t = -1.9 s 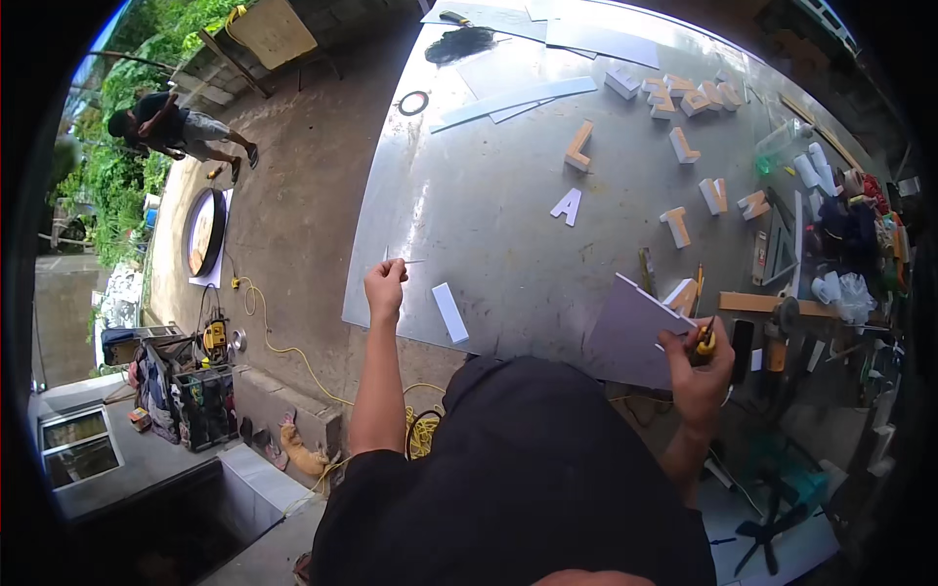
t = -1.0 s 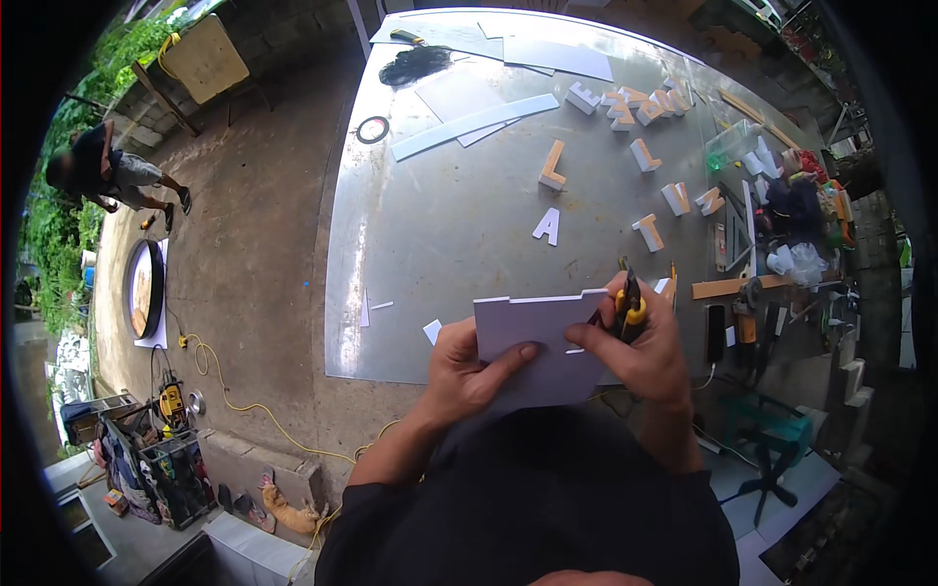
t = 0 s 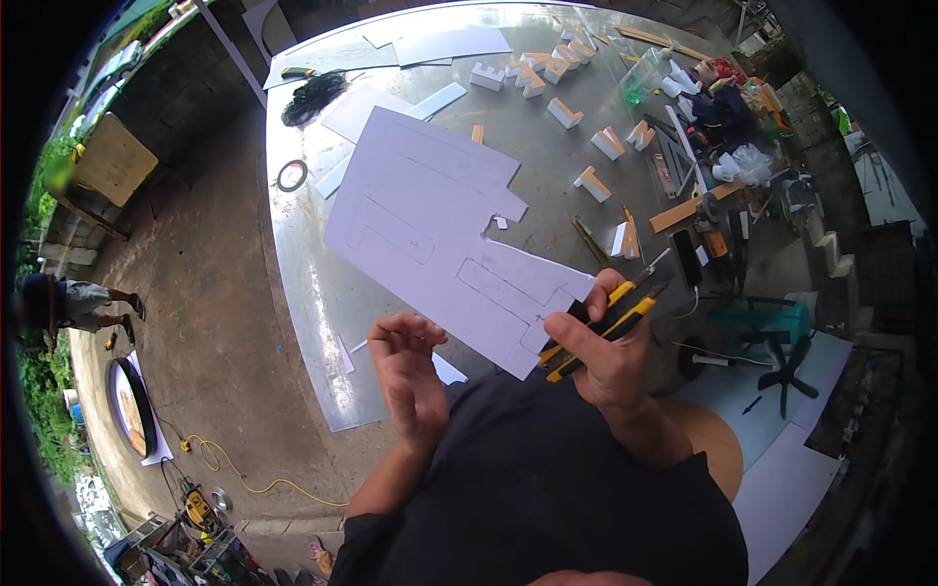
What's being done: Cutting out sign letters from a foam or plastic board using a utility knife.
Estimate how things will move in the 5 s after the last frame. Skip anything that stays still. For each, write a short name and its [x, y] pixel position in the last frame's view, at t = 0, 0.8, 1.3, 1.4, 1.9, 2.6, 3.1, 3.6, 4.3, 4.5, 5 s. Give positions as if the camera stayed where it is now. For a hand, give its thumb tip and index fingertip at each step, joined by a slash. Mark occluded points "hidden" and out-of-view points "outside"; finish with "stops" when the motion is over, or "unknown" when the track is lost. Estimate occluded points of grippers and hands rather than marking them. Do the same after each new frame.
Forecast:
white foam board with traced letters: [440, 242] [375, 337] [402, 362] [433, 362] [462, 368] [478, 348] [473, 343] [461, 323] [466, 344] [465, 337] [454, 320]
yellow and black utility knife: [608, 325] [621, 335] [641, 301] [651, 276] [532, 203] [578, 228] [558, 205] [570, 209] [567, 232] [558, 248] [574, 262]
left hand: [395, 387]/[402, 311] [469, 369]/[455, 313] [503, 436]/[491, 352] [518, 412]/[494, 350] [429, 378]/[418, 278] [417, 351]/[397, 302] [422, 336]/[410, 258] [422, 330]/[421, 286] [407, 314]/[407, 290] [428, 341]/[420, 293] [427, 323]/[417, 298]
right hand: [551, 318]/[595, 312] [549, 377]/[593, 342] [563, 342]/[610, 310] [577, 322]/[619, 292] [513, 305]/[533, 246] [497, 305]/[546, 267] [485, 267]/[532, 245] [486, 262]/[535, 237] [494, 295]/[536, 265] [487, 296]/[522, 271] [510, 289]/[550, 261]

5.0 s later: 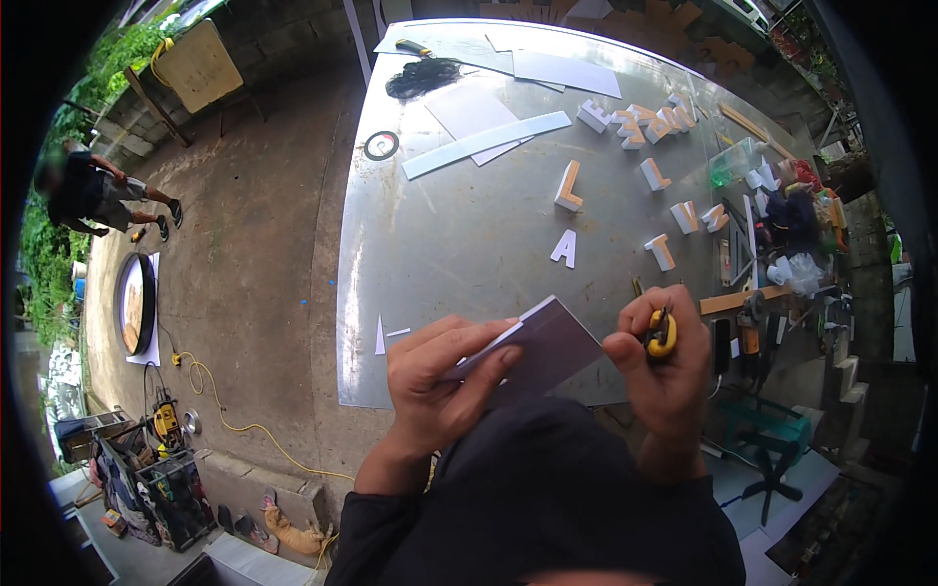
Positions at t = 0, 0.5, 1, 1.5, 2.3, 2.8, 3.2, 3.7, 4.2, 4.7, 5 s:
white foam board with traced letters: [539, 352] [516, 372] [524, 339] [519, 331] [459, 279] [476, 291] [478, 295] [471, 298] [464, 292] [476, 296] [469, 299]
yellow and black utility knife: [660, 333] [619, 334] [623, 344] [571, 364] [608, 403] [579, 420] [584, 421] [595, 433] [598, 427] [595, 424] [587, 412]
left hand: [511, 345]/[513, 320] [451, 284]/[457, 255] [444, 257]/[441, 248] [480, 339]/[473, 300] [511, 402]/[529, 405] [514, 400]/[538, 402] [520, 407]/[540, 404] [525, 416]/[554, 416] [537, 420]/[557, 409] [532, 409]/[557, 409] [519, 404]/[546, 402]
right hand: [600, 340]/[637, 325] [584, 369]/[597, 314] [589, 371]/[608, 309] [571, 392]/[583, 322] [577, 423]/[590, 363] [555, 448]/[565, 382] [559, 447]/[566, 382] [581, 447]/[566, 387] [594, 443]/[567, 384] [589, 437]/[563, 378] [580, 428]/[557, 370]

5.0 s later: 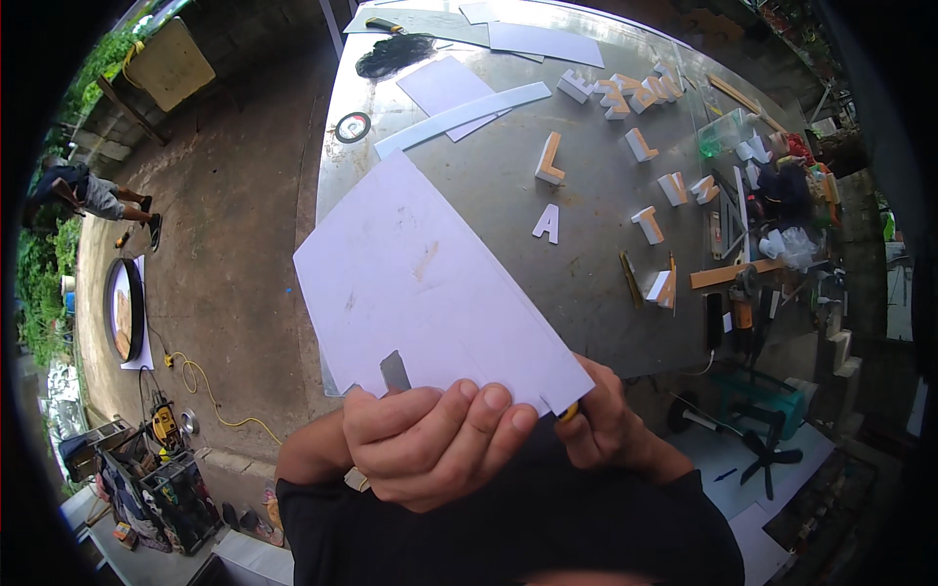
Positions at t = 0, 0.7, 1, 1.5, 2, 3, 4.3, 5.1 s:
white foam board with traced letters: [432, 293] [461, 258] [495, 273] [489, 293] [490, 285] [478, 287] [478, 285] [477, 275]
yellow and black utility knife: [569, 412] [575, 386] [577, 378] hidden hidden hidden hidden hidden
left hand: [494, 406]/[521, 406] [523, 419]/[551, 414] [473, 423]/[411, 333] [525, 384]/[518, 335] [560, 417]/[560, 372] [553, 413]/[559, 384] [559, 404]/[566, 385] [556, 385]/[566, 361]
right hand: [560, 430]/[535, 365] [556, 430]/[547, 364] [560, 395]/[554, 341] [561, 409]/[550, 353] [564, 407]/[559, 365] [556, 413]/[555, 370] [554, 401]/[557, 359] [549, 404]/[565, 366]

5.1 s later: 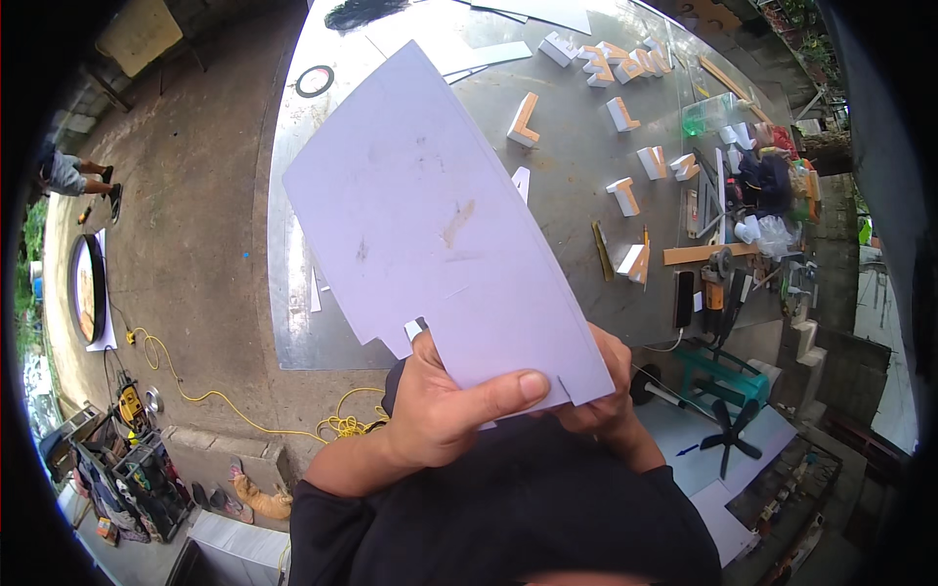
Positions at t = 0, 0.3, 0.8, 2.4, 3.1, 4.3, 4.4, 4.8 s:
white foam board with traced letters: [440, 242] [413, 217] [405, 202] [426, 207] [413, 215] [199, 330] [185, 363] [244, 361]
yellow and black utility knife: hidden hidden [568, 362] [584, 361] [559, 360] [486, 284] [453, 288] [406, 278]
left hand: [531, 375]/[543, 347] [541, 373]/[545, 346] [526, 338]/[523, 311] [495, 310]/[493, 284] [488, 298]/[486, 278] [268, 333]/[263, 322] [244, 357]/[239, 347] [300, 401]/[306, 380]
right hand: [520, 391]/[539, 349] [523, 380]/[542, 346] [520, 360]/[537, 336] [530, 349]/[549, 298] [524, 335]/[529, 304] [471, 295]/[474, 289] [443, 298]/[449, 292] [386, 300]/[381, 270]

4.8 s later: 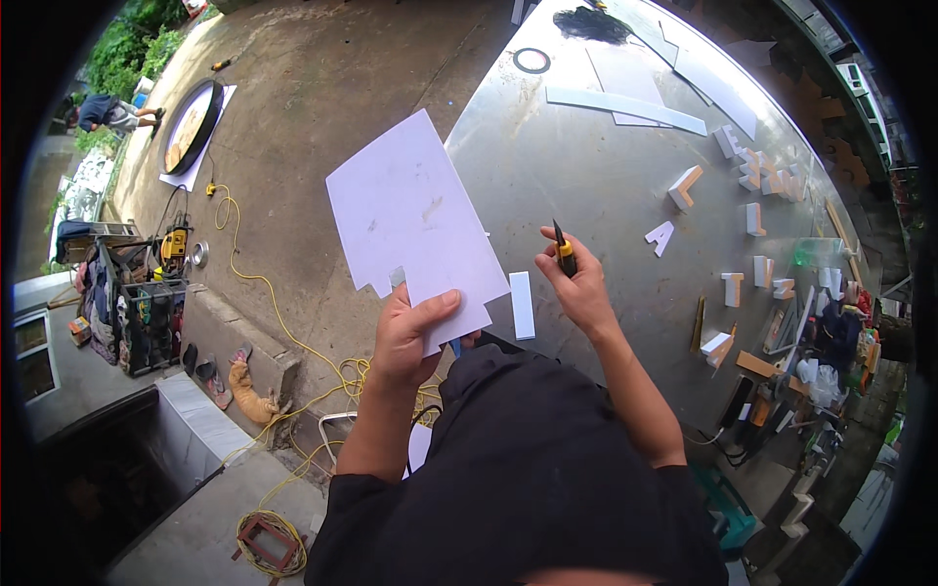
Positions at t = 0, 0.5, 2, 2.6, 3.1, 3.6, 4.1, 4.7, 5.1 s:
white foam board with traced letters: [415, 227] [582, 266] [593, 312] [601, 319] [589, 273] [603, 277] [596, 279] [598, 280] [598, 288]
yellow and black utility knife: [564, 253] [658, 294] [665, 360] [670, 363] [703, 326] [660, 324] stops
left hand: [451, 291]/[463, 278] [486, 238]/[560, 328] [618, 368]/[614, 217] [624, 376]/[626, 226] [591, 275]/[575, 227] [581, 294]/[592, 246] [584, 301]/[592, 253] [587, 295]/[625, 246] [584, 308]/[629, 262]
right hand: [539, 262]/[545, 237] [618, 286]/[627, 278] [664, 399]/[643, 329] [660, 397]/[644, 326] [686, 356]/[684, 301] [652, 364]/[688, 290] unknown

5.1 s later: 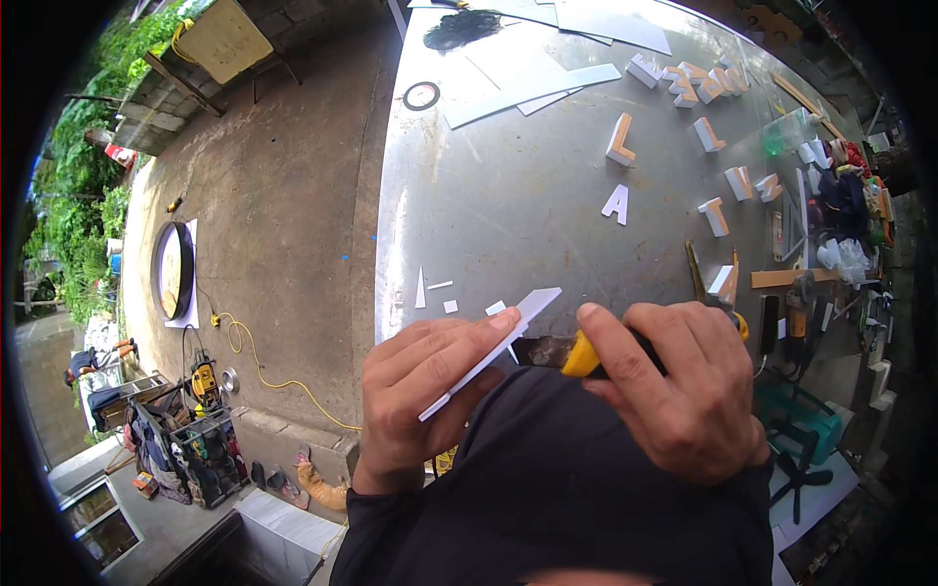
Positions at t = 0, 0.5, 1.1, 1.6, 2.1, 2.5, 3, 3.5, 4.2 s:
white foam board with traced letters: [495, 349] [496, 366] [500, 380] [518, 314] [506, 362] [511, 369] [519, 373] [474, 364] [512, 384]
yellow and black utility knife: [582, 355] [591, 371] [599, 383] [597, 359] [593, 361] [591, 351] [599, 344] [689, 255] [635, 356]
left hand: [499, 364]/[508, 317] [499, 385]/[511, 330] [504, 416]/[523, 354] [516, 366]/[517, 316] [493, 376]/[502, 333] [491, 365]/[493, 331] [499, 356]/[504, 327] [442, 351]/[446, 322] [507, 325]/[525, 308]
right hand: [599, 384]/[597, 313] [612, 395]/[605, 322] [619, 421]/[618, 343] [599, 387]/[614, 315] [599, 378]/[629, 318] [598, 371]/[635, 314] [608, 364]/[640, 310] [689, 274]/[709, 221] [660, 344]/[632, 322]

